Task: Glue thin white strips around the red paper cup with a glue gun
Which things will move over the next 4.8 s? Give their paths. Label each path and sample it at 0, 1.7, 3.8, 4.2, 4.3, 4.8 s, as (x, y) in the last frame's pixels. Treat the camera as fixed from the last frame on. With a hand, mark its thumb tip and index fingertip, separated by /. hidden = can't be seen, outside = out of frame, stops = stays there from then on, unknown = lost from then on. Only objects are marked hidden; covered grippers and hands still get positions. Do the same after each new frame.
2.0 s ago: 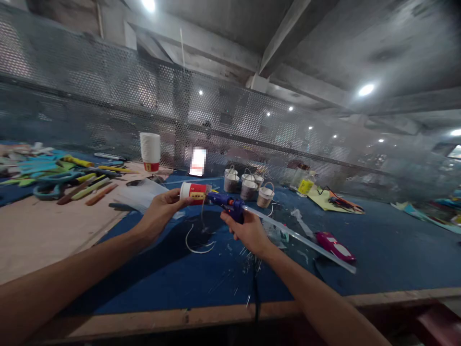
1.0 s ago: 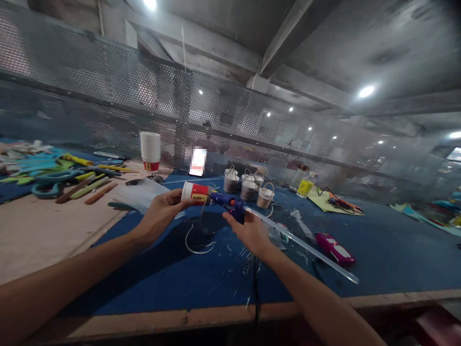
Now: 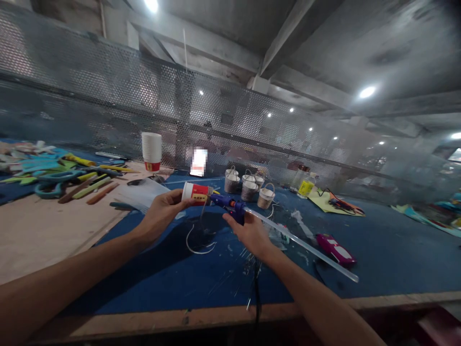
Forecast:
blue hot glue gun: (230, 205) (229, 207) (235, 204) (234, 204) (238, 200) (242, 203)
thin white strip: (202, 212) (201, 214) (210, 206) (201, 213) stops
right hand: (225, 214)/(228, 212) (224, 216)/(226, 214) (227, 212)/(228, 212) (226, 212)/(230, 220) (229, 209)/(234, 218) (238, 207)/(242, 217)

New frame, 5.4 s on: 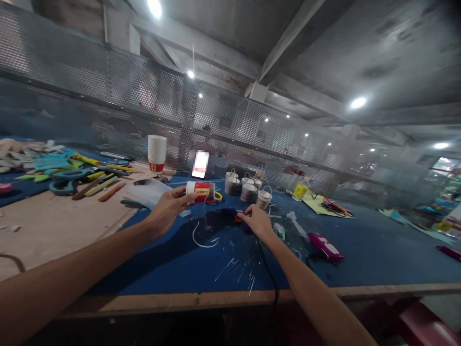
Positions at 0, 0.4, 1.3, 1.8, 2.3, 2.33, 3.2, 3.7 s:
red and white paper cup: (200, 192) (201, 189) (211, 205) (211, 208) stops
thin white strip: (205, 210) (205, 205) (222, 210) (223, 212) (223, 212) stops
left hand: (202, 194)/(201, 190) (203, 192)/(202, 188) (213, 207)/(213, 205) (213, 209)/(213, 208) (211, 209)/(213, 207) (211, 210)/(213, 207) (212, 211)/(214, 208) (212, 213)/(215, 208)
right hand: (239, 211)/(246, 214) (200, 218)/(202, 213) (225, 199)/(224, 202) (227, 198)/(226, 201) (228, 198)/(229, 201) (228, 198)/(229, 202) (227, 200)/(228, 205) (226, 202)/(227, 206)

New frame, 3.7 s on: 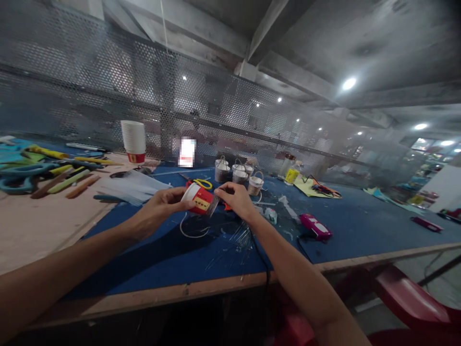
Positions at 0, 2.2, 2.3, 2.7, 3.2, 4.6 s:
red and white paper cup: (200, 200) hidden hidden (186, 186) (177, 183) (182, 182)
blue hot glue gun: (223, 205) (223, 205) (223, 205) (226, 202) (230, 174) (210, 188)
thin white strip: (213, 205) (207, 201) (205, 201) (195, 203) (187, 201) (192, 199)
right hand: (214, 190)/(216, 194) (210, 191)/(208, 197) (214, 187)/(211, 195) (227, 207)/(238, 212) (234, 182)/(234, 189) (209, 200)/(216, 201)

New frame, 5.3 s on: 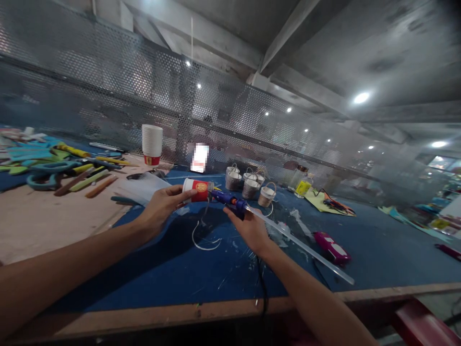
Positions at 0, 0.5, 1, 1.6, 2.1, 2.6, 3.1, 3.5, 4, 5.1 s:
blue hot glue gun: (232, 203) (232, 203) (232, 204) (230, 206) (231, 205) (231, 206) (229, 206) (229, 206) (234, 201) (245, 204)
right hand: (225, 210)/(230, 208) (226, 211)/(230, 208) (226, 211)/(231, 210) (226, 213)/(229, 212) (227, 212)/(230, 213) (227, 213)/(230, 214) (227, 213)/(230, 216) (227, 213)/(230, 215) (229, 208)/(232, 212) (237, 203)/(239, 214)

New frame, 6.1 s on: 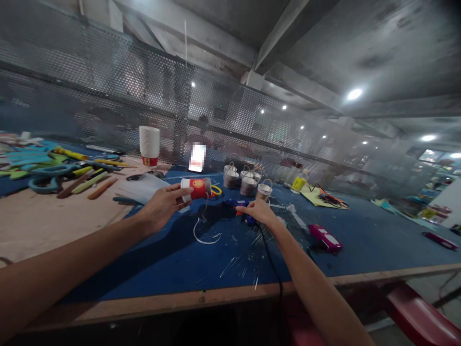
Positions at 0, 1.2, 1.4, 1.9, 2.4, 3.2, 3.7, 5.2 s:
red and white paper cup: (196, 188) (200, 190) (203, 194) (208, 200) (209, 202) (209, 202) (210, 203) (207, 196)
thin white strip: (206, 204) (214, 199) (217, 196) (220, 200) (221, 202) (221, 204) (222, 205) (217, 198)
left hand: (195, 190)/(195, 186) (201, 192)/(200, 189) (204, 195)/(204, 192) (209, 199)/(211, 198) (209, 201)/(212, 200) (209, 203)/(212, 201) (209, 204)/(213, 203) (206, 199)/(208, 195)
right hand: (235, 207)/(251, 218) (215, 200)/(214, 205) (221, 194)/(218, 201) (221, 195)/(220, 197) (222, 195)/(222, 197) (223, 195)/(224, 198) (223, 197)/(225, 199) (216, 200)/(217, 190)

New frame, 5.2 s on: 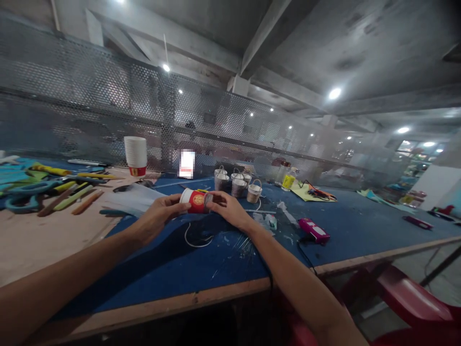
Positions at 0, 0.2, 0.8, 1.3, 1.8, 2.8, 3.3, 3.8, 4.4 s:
red and white paper cup: (196, 201) (195, 202) (198, 202) (195, 196) (196, 195) (189, 193) (187, 193) (185, 199) (180, 196)
blue hot glue gun: (218, 208) (218, 208) (218, 208) (218, 208) (218, 208) (231, 213) (237, 183) (223, 182) (216, 197)
thin white strip: (206, 202) (205, 202) (208, 203) (209, 198) (210, 196) (200, 194) (199, 193) (197, 197) (192, 193)
left hand: (194, 203)/(197, 200) (193, 199)/(196, 200) (198, 206)/(202, 205) (193, 205)/(196, 204) (192, 205)/(193, 205) (191, 198)/(192, 197) (188, 196)/(189, 196) (185, 199)/(186, 199) (183, 200)/(183, 195)
right hand: (205, 204)/(206, 194) (204, 210)/(206, 192) (214, 197)/(210, 195) (212, 195)/(216, 202) (218, 196)/(220, 205) (230, 218)/(240, 221) (236, 191)/(237, 196) (220, 194)/(221, 200) (210, 204)/(212, 209)

